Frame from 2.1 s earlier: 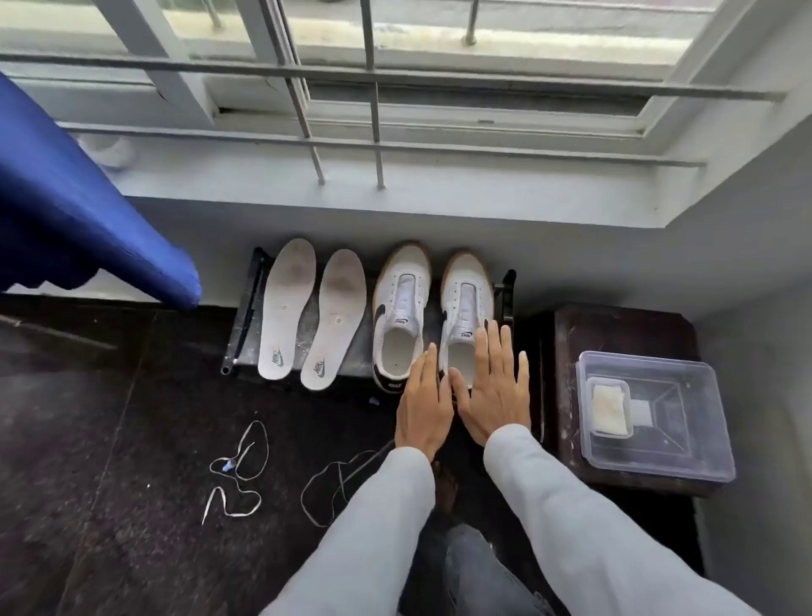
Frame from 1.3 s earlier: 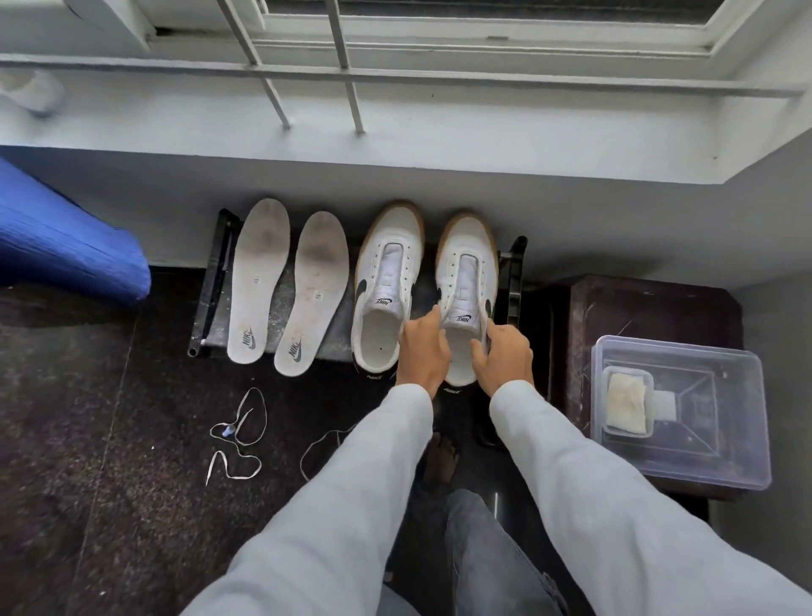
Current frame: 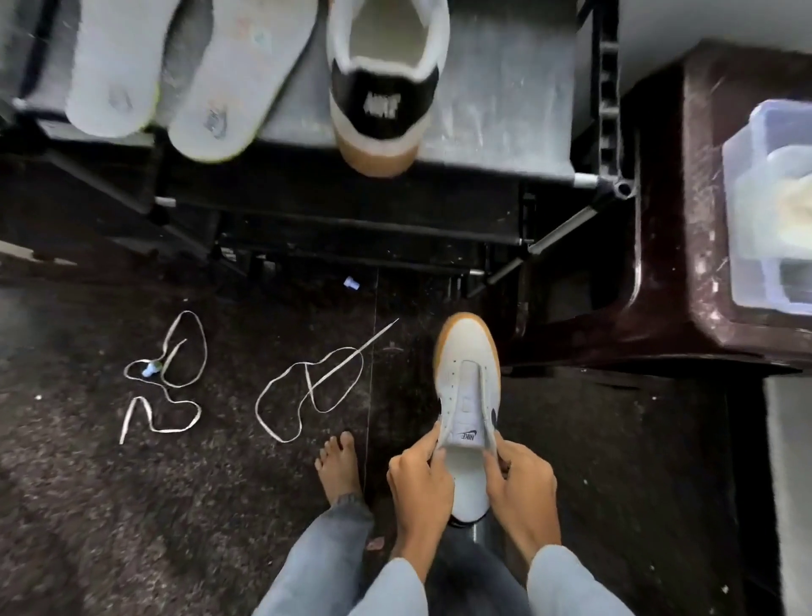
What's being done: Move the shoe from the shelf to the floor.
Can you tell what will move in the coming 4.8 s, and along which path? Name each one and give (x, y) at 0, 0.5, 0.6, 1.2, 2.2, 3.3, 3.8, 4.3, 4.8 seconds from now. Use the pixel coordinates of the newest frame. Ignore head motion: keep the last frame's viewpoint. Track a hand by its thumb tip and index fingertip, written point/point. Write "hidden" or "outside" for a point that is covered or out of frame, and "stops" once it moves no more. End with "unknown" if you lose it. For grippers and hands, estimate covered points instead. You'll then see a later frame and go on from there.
white Nike sneaker with gum sole: (467, 413) (459, 385) (460, 382) (463, 382) (467, 372) stops
white Nike sneaker with gum sole: (386, 51) (386, 51) (386, 51) (386, 51) (386, 51) (419, 79) (429, 384) (427, 389) (416, 381)
left hand: (455, 455)/(461, 422) (457, 395)/(447, 393) (452, 391)/(447, 386) (454, 411)/(457, 393) outside (366, 56)/(346, 20) (397, 433)/(385, 393) (412, 406)/(407, 393) (406, 399)/(403, 389)
right hand: (484, 448)/(482, 453) (471, 407)/(472, 421) (472, 403)/(472, 414) (480, 410)/(480, 397) outside (457, 67)/(451, 93) (468, 446)/(464, 407) (448, 415)/(441, 410) (432, 402)/(431, 398)

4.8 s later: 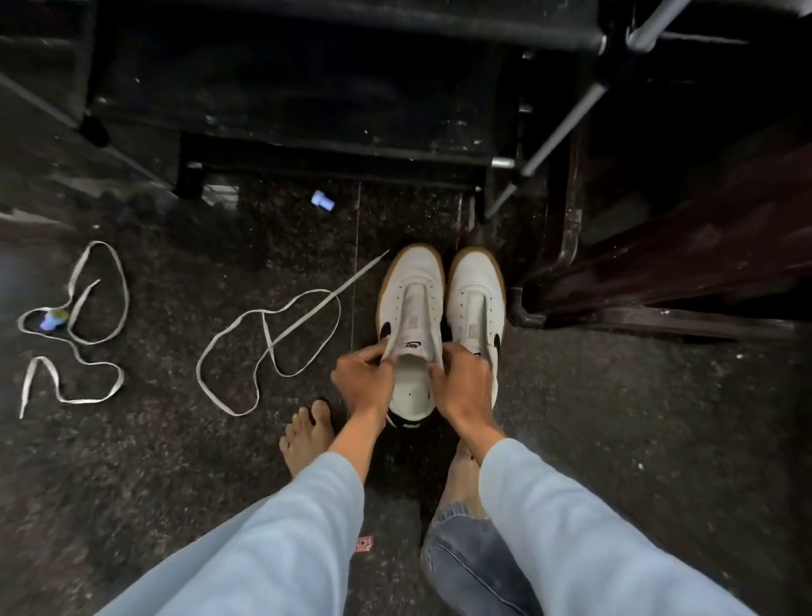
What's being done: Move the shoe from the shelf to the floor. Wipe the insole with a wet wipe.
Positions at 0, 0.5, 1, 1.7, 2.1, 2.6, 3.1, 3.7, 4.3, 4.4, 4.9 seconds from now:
left hand: (395, 357)/(392, 342) (400, 362)/(392, 348) (430, 392)/(423, 351) unknown
right hand: (434, 361)/(433, 356) (440, 365)/(434, 367) (483, 412)/(481, 384) unknown

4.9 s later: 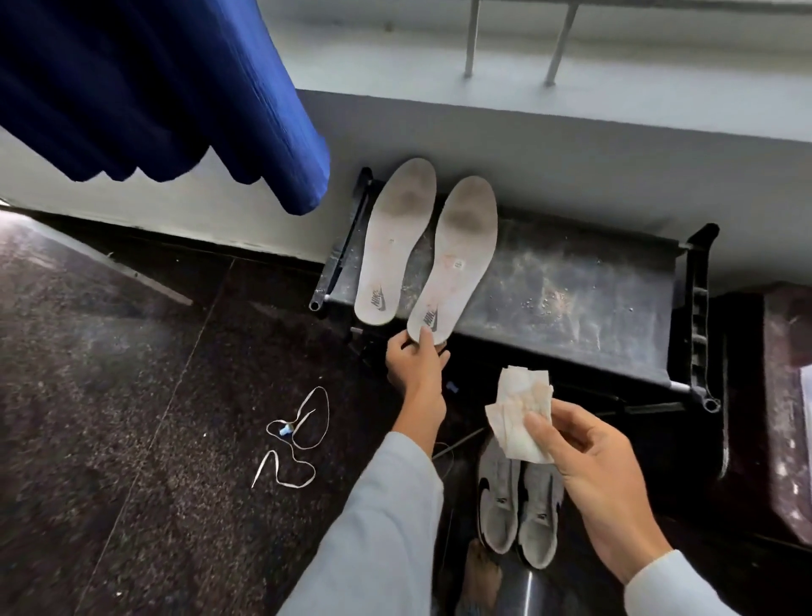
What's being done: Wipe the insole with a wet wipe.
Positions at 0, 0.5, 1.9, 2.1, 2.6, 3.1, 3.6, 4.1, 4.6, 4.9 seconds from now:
grey Nike insole: (458, 260) (454, 308) (456, 324) (447, 339) (445, 356) (449, 367) (455, 379) (459, 404) (458, 416) (465, 428)
white folded wet wipe: (521, 413) (533, 418) (422, 435) (415, 375) (464, 325) (420, 367) (441, 363) (481, 399) (466, 437) (431, 434)
left hand: (426, 330)/(417, 329) (440, 382)/(432, 366) (388, 409)/(398, 373) (384, 417)/(396, 381) (362, 432)/(381, 395) (362, 438)/(389, 402) (376, 438)/(403, 403) (400, 481)/(419, 435) (420, 454)/(435, 421) (421, 469)/(440, 438)
right hand: (530, 415)/(524, 401) (543, 420)/(538, 406) (481, 460)/(434, 435) (458, 395)/(425, 375) (509, 361)/(467, 335) (464, 388)/(428, 376) (478, 384)/(443, 357) (484, 409)/(481, 384) (491, 456)/(477, 430) (466, 441)/(448, 423)

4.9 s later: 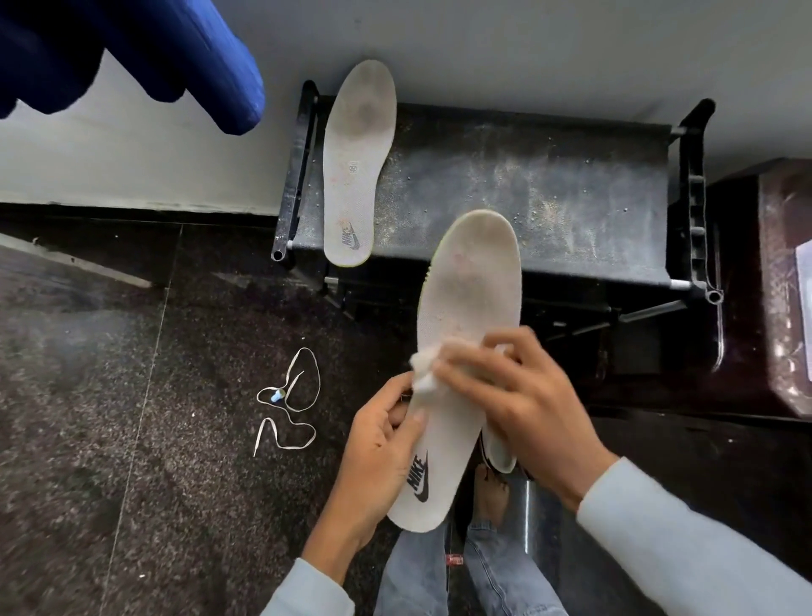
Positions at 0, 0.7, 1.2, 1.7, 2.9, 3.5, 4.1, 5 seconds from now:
grey Nike insole: (462, 362) (467, 400) (465, 406) (462, 409) (460, 406) (438, 410) (455, 425) (459, 422)
white folded wet wipe: (431, 372) (499, 275) (470, 307) (456, 316) (477, 321) (442, 305) (496, 279) (424, 407)
left hand: (425, 410)/(442, 374) (430, 433)/(445, 398) (434, 436)/(446, 401) (428, 440)/(443, 405) (427, 439)/(440, 402) (406, 447)/(419, 410) (419, 455)/(432, 415) (424, 448)/(445, 428)
right hand: (472, 372)/(449, 357) (525, 291)/(506, 275) (512, 327)/(479, 303) (503, 334)/(469, 305) (507, 340)/(480, 311) (495, 321)/(474, 288) (523, 307)/(503, 277) (463, 421)/(426, 401)

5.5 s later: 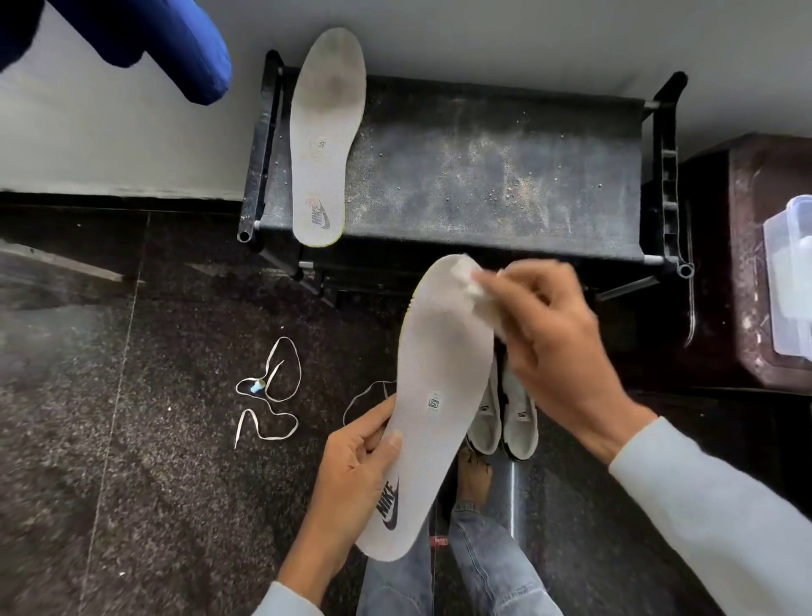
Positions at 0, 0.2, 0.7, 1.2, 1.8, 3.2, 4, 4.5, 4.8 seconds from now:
grey Nike insole: (433, 403) (426, 373) (433, 292) (421, 187) (407, 130) (412, 145) stops
grey Nike insole: (324, 138) (324, 138) (324, 138) (324, 138) (324, 138) (319, 134) (311, 142) (381, 188) (463, 249)
white folded wet wipe: (473, 285) (412, 425) (472, 399) (515, 273) (450, 189) (376, 162) (363, 169) (350, 271) (503, 171)
left hand: (398, 437)/(413, 393) (403, 413)/(408, 370) (410, 335)/(408, 290) (407, 230)/(395, 198) (386, 163)/(380, 140) (302, 151)/(291, 133) (287, 152)/(285, 140) (345, 198)/(351, 184) (428, 256)/(431, 239)
right hand: (505, 301)/(486, 272) (465, 455)/(420, 425) (488, 423)/(471, 393) (520, 265)/(532, 230) (425, 161)/(430, 169) (383, 160)/(387, 123) (367, 166)/(378, 138) (384, 269)/(365, 286) (536, 210)/(516, 183)

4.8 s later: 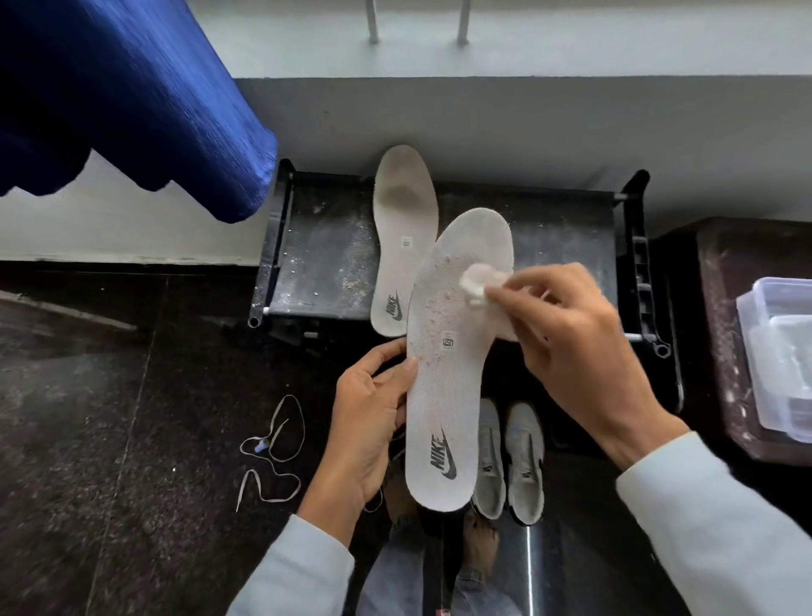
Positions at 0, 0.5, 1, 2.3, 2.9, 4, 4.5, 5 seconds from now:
grey Nike insole: (450, 349) (484, 385) (496, 402) (498, 422) (497, 426) (478, 389) (484, 397) (474, 404)
white folded wet wipe: (482, 285) (503, 350) (493, 339) (604, 280) (584, 314) (446, 472) (478, 359) (470, 374)
left hand: (418, 359)/(421, 341) (452, 389)/(458, 367) (467, 400)/(476, 380) (460, 423)/(471, 397) (462, 423)/(475, 399) (440, 400)/(449, 376) (453, 401)/(461, 375) (440, 410)/(449, 384)
right hand: (513, 318)/(493, 296) (540, 378)/(514, 360) (521, 366)/(502, 347) (620, 293)/(608, 277) (585, 327)/(583, 312) (483, 515)/(441, 485) (522, 377)/(483, 360) (516, 391)/(483, 371)

